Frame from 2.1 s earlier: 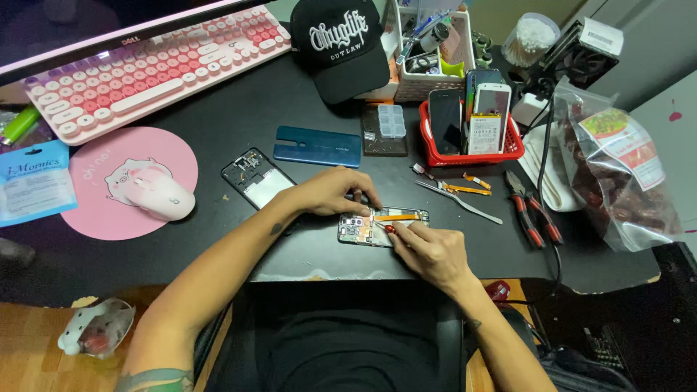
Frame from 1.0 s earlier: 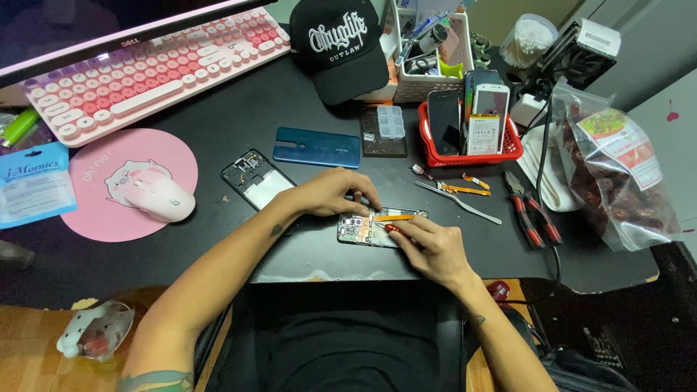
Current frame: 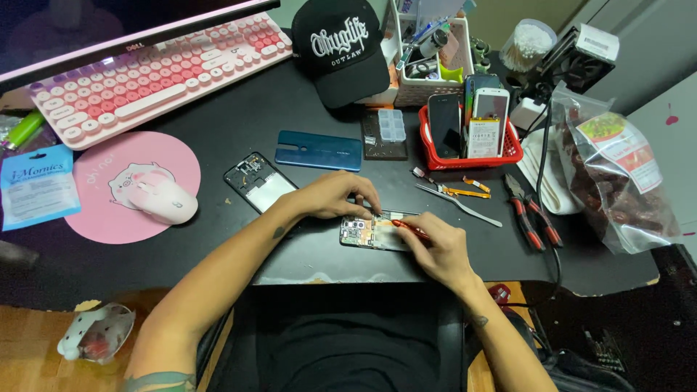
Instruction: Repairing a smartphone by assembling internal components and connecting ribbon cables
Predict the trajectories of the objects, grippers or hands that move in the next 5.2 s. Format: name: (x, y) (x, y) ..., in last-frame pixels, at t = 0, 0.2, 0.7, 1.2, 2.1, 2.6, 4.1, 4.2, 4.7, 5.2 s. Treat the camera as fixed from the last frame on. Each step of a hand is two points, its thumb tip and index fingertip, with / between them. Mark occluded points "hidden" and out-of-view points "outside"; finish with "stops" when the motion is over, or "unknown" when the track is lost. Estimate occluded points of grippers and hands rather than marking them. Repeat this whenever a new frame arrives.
opened smartphone chassis: (382, 231) (382, 231) (388, 231) (389, 231) (391, 229) (395, 220) (374, 231) (375, 230) (367, 229) (364, 229)
red precision screwdriver: (408, 228) (431, 225) (429, 229) (479, 208) (419, 225) (433, 210) (443, 217) (441, 215) (435, 214) (431, 220)
long orange ribbon cable: (393, 223) (397, 225) (397, 226) (457, 193) stops
small green circuit board: hidden hidden hidden hidden hidden hidden (365, 273) (365, 274) (354, 271) (349, 271)
left hand: (371, 221)/(380, 214) (377, 211)/(384, 206) (365, 258)/(379, 205) (365, 256)/(366, 212) (363, 245)/(379, 200) (363, 243)/(384, 186) (400, 203)/(390, 205) (400, 205)/(391, 206) (396, 202)/(387, 205) (383, 203)/(376, 205)
right hand: (398, 229)/(398, 226) (406, 224)/(430, 238) (404, 226)/(417, 238) (465, 191)/(479, 219) (401, 256)/(433, 240) (410, 250)/(439, 229) (397, 226)/(433, 244) (401, 222)/(436, 240) (429, 206)/(424, 211) (420, 214)/(419, 217)

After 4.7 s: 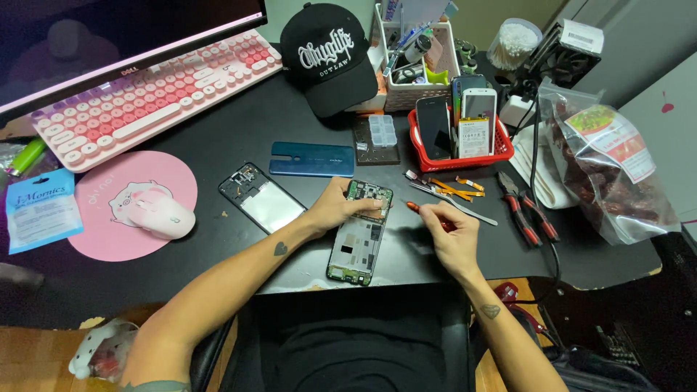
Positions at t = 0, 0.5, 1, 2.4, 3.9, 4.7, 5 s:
red precision screwdriver: (427, 215) (423, 221) (423, 215) (415, 227) (419, 202) stops
metal tweezers: (455, 204) (455, 204) (455, 204) (447, 208) (420, 203) stops
left hand: (387, 205)/(378, 208) (375, 206)/(369, 209) (382, 201)/(385, 191) (385, 208)/(382, 205) (385, 195)/(386, 196) stops
right hand: (421, 207)/(416, 212) (412, 215)/(411, 218) (412, 211)/(415, 210) (420, 219)/(428, 207) (434, 202)/(436, 211) (430, 203)/(437, 210) (427, 205)/(434, 217)

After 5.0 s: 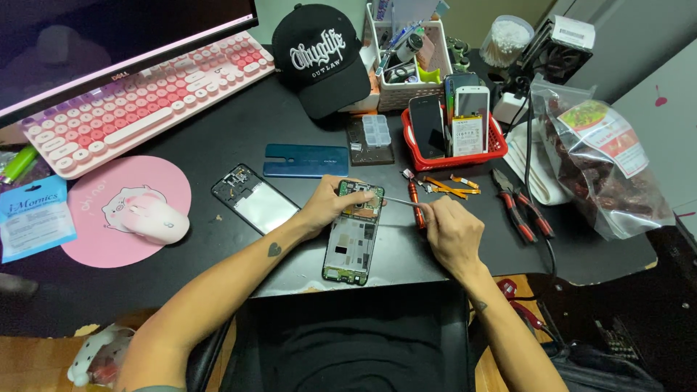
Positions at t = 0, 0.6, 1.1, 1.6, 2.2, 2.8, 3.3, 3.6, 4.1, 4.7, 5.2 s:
opened smartphone chassis: (353, 233) (351, 232) (350, 240) (350, 243) (350, 248) (347, 251) (347, 250) (347, 248) (345, 220) (341, 211) (339, 207)
metal tweezers: (414, 204) (431, 206) (404, 224) (404, 217) (396, 220) (393, 220) (395, 221) (398, 222) (420, 200) (392, 255) (380, 253)
small green circuit board: (345, 275) (341, 275) (336, 283) (334, 285) (333, 288) (329, 291) (328, 290) (329, 289) (333, 261) (340, 251) (345, 247)
left hand: (378, 196)/(376, 197) (381, 196)/(376, 204) (381, 207)/(372, 212) (377, 209)/(371, 215) (374, 212)/(369, 219) (374, 217)/(361, 227) (375, 218)/(361, 225) (374, 215)/(360, 223) (364, 181)/(359, 188) (353, 165)/(346, 177) (343, 160)/(339, 180)
right hand: (422, 204)/(429, 216) (429, 201)/(429, 210) (391, 226)/(386, 208) (391, 222)/(386, 216) (390, 223)/(383, 225) (388, 228)/(382, 230) (385, 230)/(379, 231) (383, 230)/(381, 232) (417, 206)/(421, 191) (389, 251)/(400, 265) (388, 252)/(390, 254)

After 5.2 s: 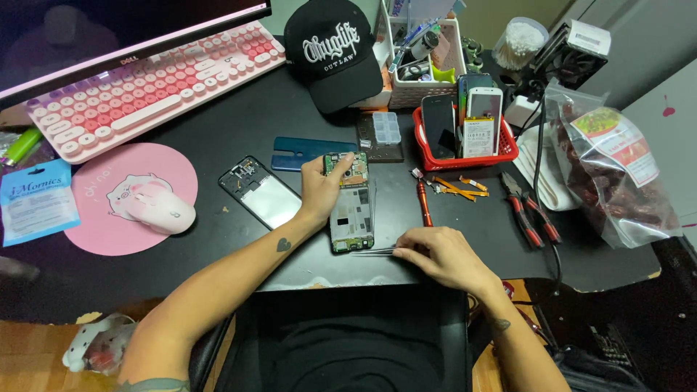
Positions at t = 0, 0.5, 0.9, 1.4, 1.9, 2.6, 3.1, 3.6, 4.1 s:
opened smartphone chassis: (348, 204) (347, 199) (348, 197) (354, 208) (346, 218) (351, 223) stops
metal tweezers: (389, 252) (399, 248) (427, 225) (399, 248) (458, 222) (436, 204) (429, 214) (418, 215) (411, 210)
small green circuit board: (353, 244) (359, 238) (364, 235) (362, 248) (419, 209) (417, 220) (394, 202) (389, 196) (382, 191)
thin black antenna cable: (376, 201) (374, 196) (377, 202) (381, 211) (391, 222) (393, 236) (379, 237) (385, 231) (390, 231)
left hand: (355, 156)/(349, 176) (343, 153)/(343, 169) (335, 152)/(329, 140) (352, 160)/(357, 154) (360, 178)/(357, 173) (398, 198)/(417, 190) (401, 207)/(397, 204) (396, 198)/(399, 188) (384, 191)/(387, 178)
right hand: (397, 251)/(398, 253) (403, 252)/(401, 257) (403, 249)/(405, 236) (385, 246)/(377, 239) (425, 212)/(421, 207) (422, 214)/(411, 220) (402, 229)/(395, 225) (425, 210)/(404, 216) (414, 214)/(416, 218)

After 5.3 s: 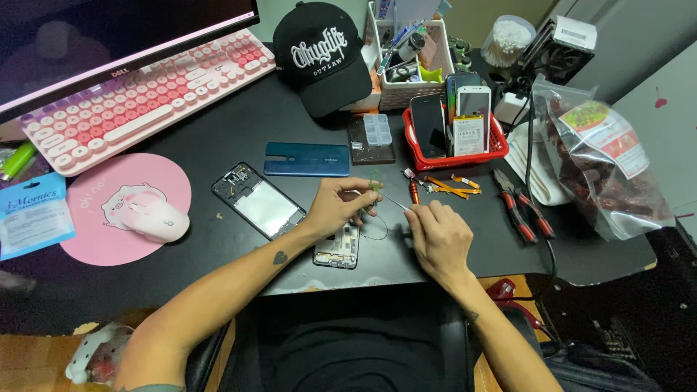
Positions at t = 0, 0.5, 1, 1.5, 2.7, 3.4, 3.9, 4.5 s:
metal tweezers: (405, 208) (410, 208) (410, 209) (444, 190) (455, 186) (441, 161) (428, 138) (428, 205)
small green circuit board: (374, 194) (377, 191) (376, 194) (357, 162) (359, 174) hidden hidden (392, 202)
thin black antenna cable: (384, 233) (387, 235) (386, 236) (387, 202) hidden hidden hidden hidden
left hand: (377, 196)/(380, 183) (379, 199)/(382, 186) (380, 199)/(382, 187) (361, 177)/(360, 164) (351, 196)/(369, 180) (378, 219)/(379, 208) (377, 221)/(376, 210) (384, 211)/(386, 197)
right hand: (408, 211)/(413, 213) (414, 208)/(420, 220) (413, 208)/(419, 217) (447, 189)/(449, 204) (462, 181)/(455, 199) (448, 163)/(457, 173) (426, 134)/(443, 148) (405, 205)/(408, 188)

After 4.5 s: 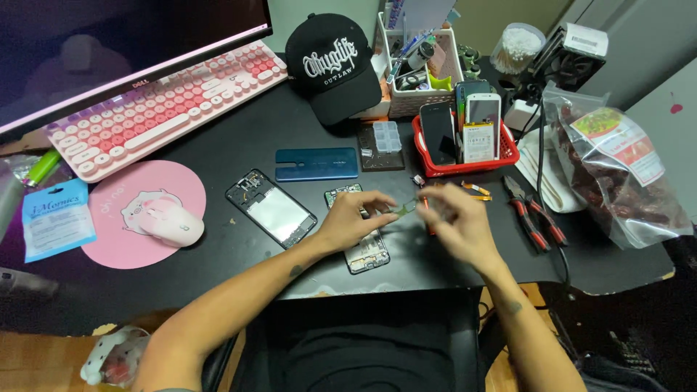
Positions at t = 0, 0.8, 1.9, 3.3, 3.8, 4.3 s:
metal tweezers: (438, 212) (454, 259) (457, 248) (468, 254) (480, 250) (481, 252)
small green circuit board: (402, 209) (410, 222) (401, 228) (404, 246) stops
left hand: (394, 218)/(396, 204) (403, 228)/(399, 209) (402, 240)/(393, 227) (405, 251)/(407, 231) stops
right hand: (415, 212)/(417, 195) (422, 230)/(423, 218) (421, 222)/(417, 237) (430, 232)/(430, 261) (433, 245)/(424, 257) (430, 245)/(423, 259)

